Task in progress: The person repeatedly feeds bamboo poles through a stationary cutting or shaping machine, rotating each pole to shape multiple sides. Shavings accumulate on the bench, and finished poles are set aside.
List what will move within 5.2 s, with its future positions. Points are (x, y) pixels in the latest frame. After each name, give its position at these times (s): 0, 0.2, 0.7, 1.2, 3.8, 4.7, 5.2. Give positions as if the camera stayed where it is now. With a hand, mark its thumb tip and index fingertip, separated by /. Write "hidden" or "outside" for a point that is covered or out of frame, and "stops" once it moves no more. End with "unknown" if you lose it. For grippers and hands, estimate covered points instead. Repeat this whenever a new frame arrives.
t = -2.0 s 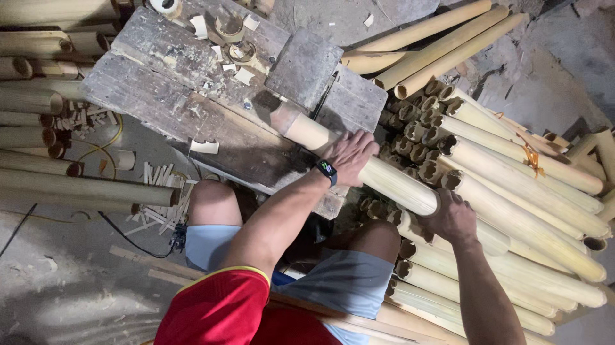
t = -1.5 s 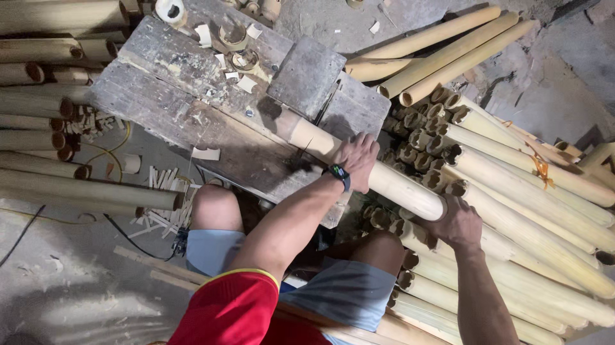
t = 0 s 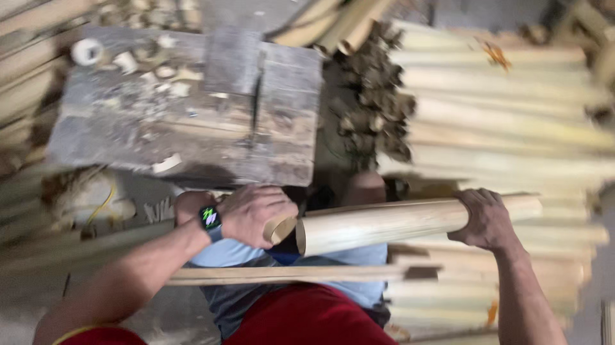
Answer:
pale bamboo pole: (413, 220) (410, 279) (431, 343) outside hidden hidden hidden
short bamboo end piece: (277, 228) (303, 270) (405, 281) (372, 197) hidden hidden hidden
thick tan bamboo pole: hidden hidden (516, 293) (516, 293) hidden (249, 214) (298, 221)
thin bamboo measuring strip: (423, 202) (416, 256) (449, 337) outside (322, 176) (286, 180) (288, 199)
left hand: (277, 237)/(293, 212) (301, 279)/(323, 256) (403, 297)/(424, 270) (385, 223)/(390, 215) (253, 204)/(244, 180) (135, 195)/(155, 177) (146, 218)/(155, 203)
right hand: (450, 230)/(455, 196) (451, 288)/(460, 254) outside outside unknown

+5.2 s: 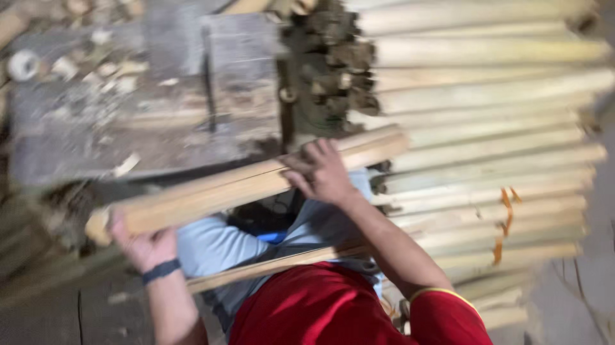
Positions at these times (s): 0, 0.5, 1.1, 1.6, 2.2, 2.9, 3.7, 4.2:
thick tan bamboo pole: (250, 186) (253, 193) (387, 26) (195, 166) (265, 187) (263, 158) (322, 91) (326, 81)
thin bamboo measuring strip: (255, 172) (254, 186) hidden hidden (260, 181) hidden hidden hidden
left hand: (116, 217)/(126, 203) (116, 227)/(127, 203) (203, 194)/(183, 150) (155, 148)/(166, 125) (145, 198)/(144, 187) (185, 155)/(189, 148) (292, 118)/(279, 80) (292, 113)/(276, 71)
right hand: (285, 175)/(282, 156) (281, 203)/(277, 193) (397, 56)/(394, 35) (288, 166)/(268, 137) (267, 186)/(268, 174) (315, 162)/(305, 140) (353, 115)/(345, 73) (361, 112)/(369, 61)

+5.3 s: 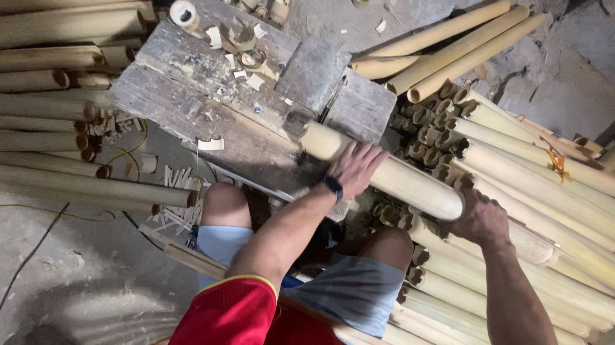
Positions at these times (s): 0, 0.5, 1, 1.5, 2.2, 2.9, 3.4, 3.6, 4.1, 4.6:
thick tan bamboo pole: (428, 194) (426, 190) (426, 195) (428, 194) (430, 196) (436, 187) (432, 194) (441, 190) (395, 226) (372, 232)
thin bamboo measuring strip: hidden (429, 198) hidden hidden hidden hidden hidden hidden hidden (382, 221)
left hand: (368, 170)/(385, 147) (364, 175)/(378, 143) (367, 169)/(378, 150) (367, 167)/(381, 145) (366, 180)/(382, 151) (372, 178)/(383, 127) (366, 166)/(382, 143) (364, 175)/(376, 135) (319, 194)/(294, 146) (318, 214)/(283, 174)
right hand: (434, 228)/(464, 192) (433, 222)/(470, 187) (433, 228)/(461, 194) (433, 225)/(460, 197) (431, 225)/(455, 197) (432, 212)/(453, 184) (427, 218)/(446, 190) (430, 208)/(452, 184) (410, 262)/(433, 230) (418, 251)/(420, 237)

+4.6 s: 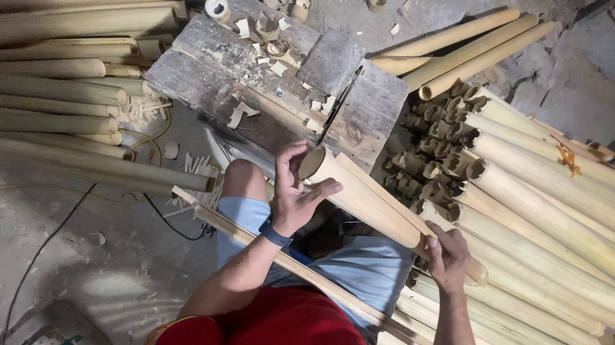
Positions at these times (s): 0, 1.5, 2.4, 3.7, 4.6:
thick tan bamboo pole: (386, 213) (525, 269) (483, 203) (429, 190) (428, 183)
left hand: (337, 188)/(306, 148) (318, 125)/(334, 104) (301, 100)/(291, 73) (379, 179)/(396, 151) (375, 165)/(386, 144)
right hand: (430, 238)/(431, 225) (585, 306)/(591, 310) (470, 283)/(488, 243) (437, 221)/(455, 188) (434, 208)/(459, 178)

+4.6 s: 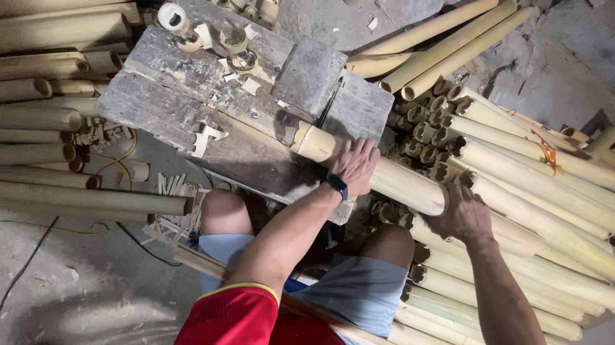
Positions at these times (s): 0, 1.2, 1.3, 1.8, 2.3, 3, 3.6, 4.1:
thick tan bamboo pole: (415, 190) (413, 185) (415, 186) (416, 187) (420, 185) (427, 246) (460, 344) outside
left hand: (360, 174)/(370, 151) (369, 168)/(381, 146) (364, 175)/(374, 148) (364, 173)/(382, 151) (368, 181)/(386, 149) (313, 164)/(286, 146) (329, 219)/(327, 174) (238, 309)/(249, 301)
right hand: (422, 216)/(446, 182) (419, 214)/(438, 188) (420, 213)/(445, 179) (422, 214)/(441, 188) (418, 211)/(439, 184) (430, 260)/(446, 220) outside outside

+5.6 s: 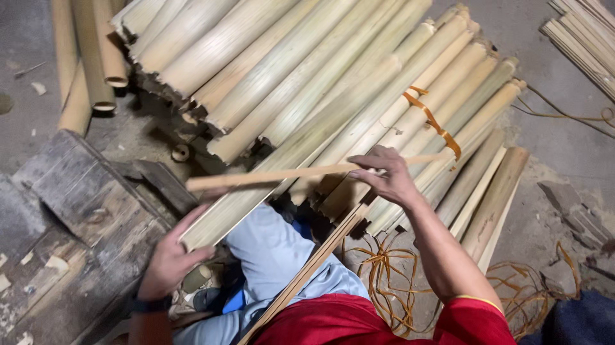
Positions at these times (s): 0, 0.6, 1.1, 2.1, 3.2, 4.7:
greenish bamboo pole: (293, 153) (275, 177) (262, 147) (211, 100) (207, 97) (203, 92)
thin bamboo measuring strip: (322, 171) (276, 165) (251, 139) (154, 112) (152, 109) (180, 120)
left hand: (212, 251)/(206, 211) (176, 256)/(174, 247) (109, 246)/(99, 244) (131, 169)/(90, 158) (124, 161)/(105, 151) (142, 170)/(104, 146)
right hand: (352, 175)/(352, 160) (297, 164)/(286, 145) (285, 137)/(270, 123) (207, 112)/(180, 89) (203, 118)/(198, 77) (204, 99)/(183, 64)

